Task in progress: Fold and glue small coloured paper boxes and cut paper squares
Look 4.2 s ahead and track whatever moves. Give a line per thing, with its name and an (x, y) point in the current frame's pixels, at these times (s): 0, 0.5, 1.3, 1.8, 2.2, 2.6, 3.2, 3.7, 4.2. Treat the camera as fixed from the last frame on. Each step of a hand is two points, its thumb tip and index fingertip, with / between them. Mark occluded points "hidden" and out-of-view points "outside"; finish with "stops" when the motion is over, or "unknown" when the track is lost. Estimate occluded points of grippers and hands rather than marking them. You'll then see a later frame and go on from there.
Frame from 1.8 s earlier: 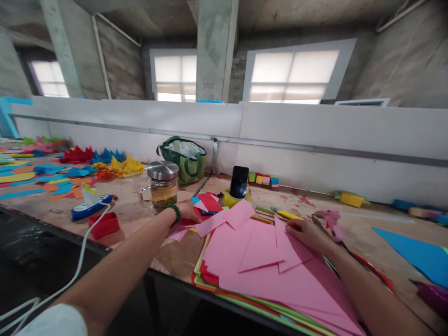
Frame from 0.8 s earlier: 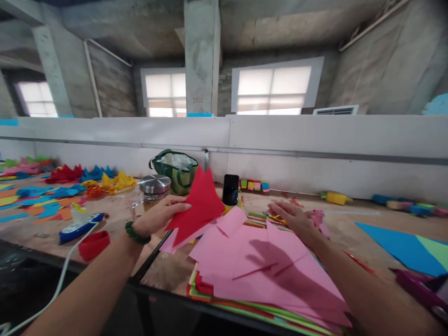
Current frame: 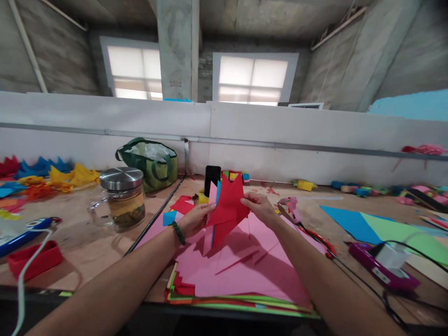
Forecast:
blue folded paper: (218, 198) (203, 237) (195, 226) (191, 220) (184, 224) hidden hidden hidden hidden
red paper triangle: (234, 196) (234, 204) (275, 188) (246, 222) (245, 225) (275, 218) (268, 232) (249, 237) (261, 239)
red paper triangle: (223, 222) (214, 218) (208, 210) (205, 205) (203, 212) (205, 222) (208, 235) stops
pink paper triangle: (236, 252) (236, 252) (236, 252) (236, 252) (236, 252) (236, 252) (236, 242) (234, 231) (224, 207)
pink folded paper: (211, 207) (198, 241) (194, 208) (192, 193) (194, 197) hidden hidden hidden hidden
right hand: (239, 200)/(240, 205) (242, 198)/(243, 200) (279, 188)/(275, 180) (253, 220)/(253, 216) (252, 218)/(254, 215) (273, 205)/(276, 209) (264, 218)/(272, 221) (247, 218)/(255, 220) (261, 224)/(268, 222)

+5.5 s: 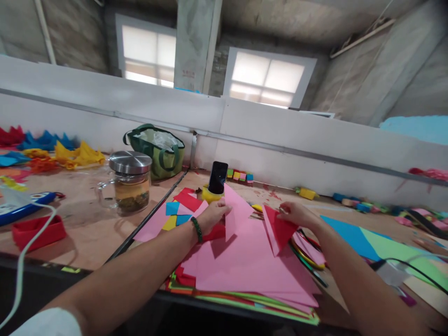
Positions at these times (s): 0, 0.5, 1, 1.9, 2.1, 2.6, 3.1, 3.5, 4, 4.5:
blue folded paper: hidden (192, 227) (194, 228) (219, 203) (212, 191) (229, 221) (235, 219) (227, 225) (242, 205) (244, 205)
red paper triangle: (280, 229) (290, 232) stops
red paper triangle: (216, 231) (216, 231) (214, 216) (244, 231) (252, 247) (254, 253) stops
pink paper triangle: (235, 210) (253, 204) (238, 217) (248, 211) (248, 225) (251, 237) stops
pink folded paper: hidden (195, 231) (195, 231) (195, 231) (195, 231) (195, 231) (202, 232) (217, 233) (251, 194) (246, 196)
left hand: (238, 208)/(234, 213) (217, 196)/(204, 200) (220, 208)/(213, 209) (224, 190)/(218, 196) (215, 179)/(210, 185) (236, 207)/(230, 208) (208, 217)/(206, 206) (235, 203)/(225, 210) (227, 219)/(228, 212) (213, 189)/(211, 195)
right hand: (276, 214)/(279, 209) (255, 201)/(253, 191) (243, 213)/(240, 206) (249, 207)/(247, 202) (250, 217)/(248, 209) (242, 208)/(239, 201) (242, 212)/(242, 208) (235, 213)/(238, 208) (247, 205)/(245, 202) (252, 204)/(249, 201)

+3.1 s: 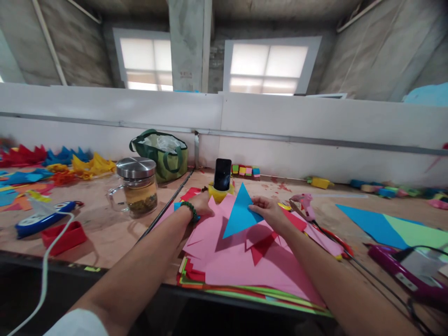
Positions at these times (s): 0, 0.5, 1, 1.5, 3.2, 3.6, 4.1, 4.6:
blue folded paper: (241, 214) (232, 220) (247, 199) (248, 200) (269, 187) (271, 184) (217, 192) (219, 197)
pink folded paper: (206, 229) (216, 228) (248, 187) (244, 189) (268, 176) (270, 197) (225, 208) (219, 214)
pink paper offcut: hidden hidden hidden (203, 203) (226, 196) (200, 210) hidden hidden
left hand: (215, 214)/(212, 203) (239, 198)/(230, 206) (232, 215)/(233, 208) (217, 186)/(215, 193) (219, 202)/(229, 195) (195, 222)/(206, 202) (224, 192)/(222, 192) (224, 195)/(223, 193)
right hand: (248, 206)/(248, 203) (240, 208)/(243, 203) (252, 199)/(250, 197) (256, 197)/(254, 195) (274, 188)/(275, 187) (276, 184)/(274, 185) (253, 216)/(265, 214) (249, 204)/(249, 203)

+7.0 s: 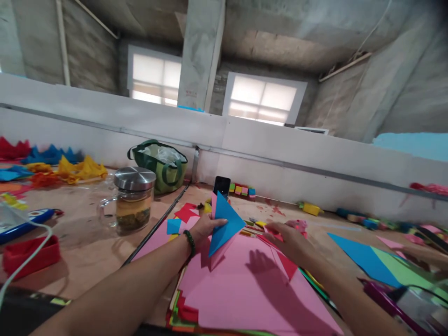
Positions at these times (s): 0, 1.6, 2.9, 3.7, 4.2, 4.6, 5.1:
blue folded paper: (225, 222) (233, 230) (239, 255) (239, 256) (242, 253) (240, 248) (236, 251)
red paper triangle: (275, 237) (288, 242) stops
left hand: (230, 221)/(228, 221) (233, 240)/(234, 238) (217, 264)/(225, 268) (227, 278)/(229, 276) (228, 256)/(219, 259) (227, 244)/(219, 247) (225, 243)/(220, 246)
right hand: (263, 234)/(263, 233) (248, 242)/(244, 234) (247, 267)/(244, 263) (266, 275)/(255, 273) (253, 261)/(261, 262) (251, 259)/(253, 255) (250, 255)/(250, 249)

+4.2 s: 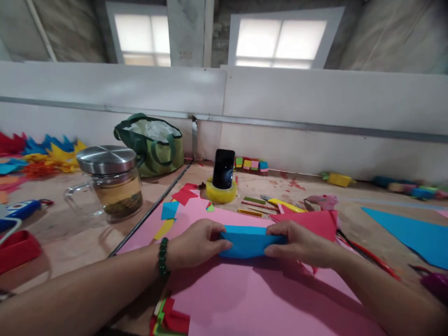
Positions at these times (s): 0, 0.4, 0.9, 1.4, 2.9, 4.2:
blue folded paper: (249, 242) (247, 235) (242, 237) (244, 241) (246, 242) (247, 232)
left hand: (231, 246)/(219, 250) (229, 231)/(218, 235) (227, 229)/(222, 232) (220, 238)/(218, 239) (233, 230)/(219, 226) (231, 216)/(213, 223)
right hand: (264, 252)/(275, 252) (261, 249)/(264, 242) (260, 243)/(260, 234) (256, 257)/(254, 237) (254, 235)/(266, 239) (264, 223)/(266, 213)

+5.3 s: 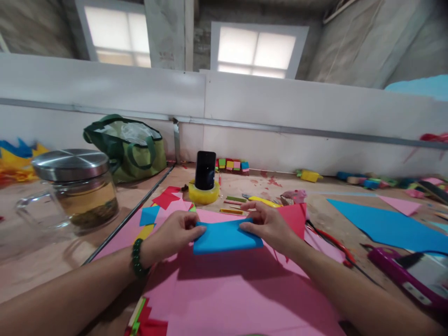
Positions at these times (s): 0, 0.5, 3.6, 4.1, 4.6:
blue folded paper: (227, 237) (225, 254) (222, 258) (227, 262) (207, 252)
left hand: (206, 229)/(194, 235) (199, 250)/(222, 256) (189, 332)/(197, 289) (210, 282)/(213, 242) (211, 220)/(216, 222)
right hand: (239, 226)/(240, 213) (237, 240)/(231, 231) (282, 272)/(274, 286) (247, 251)/(238, 245) (236, 241)/(232, 241)

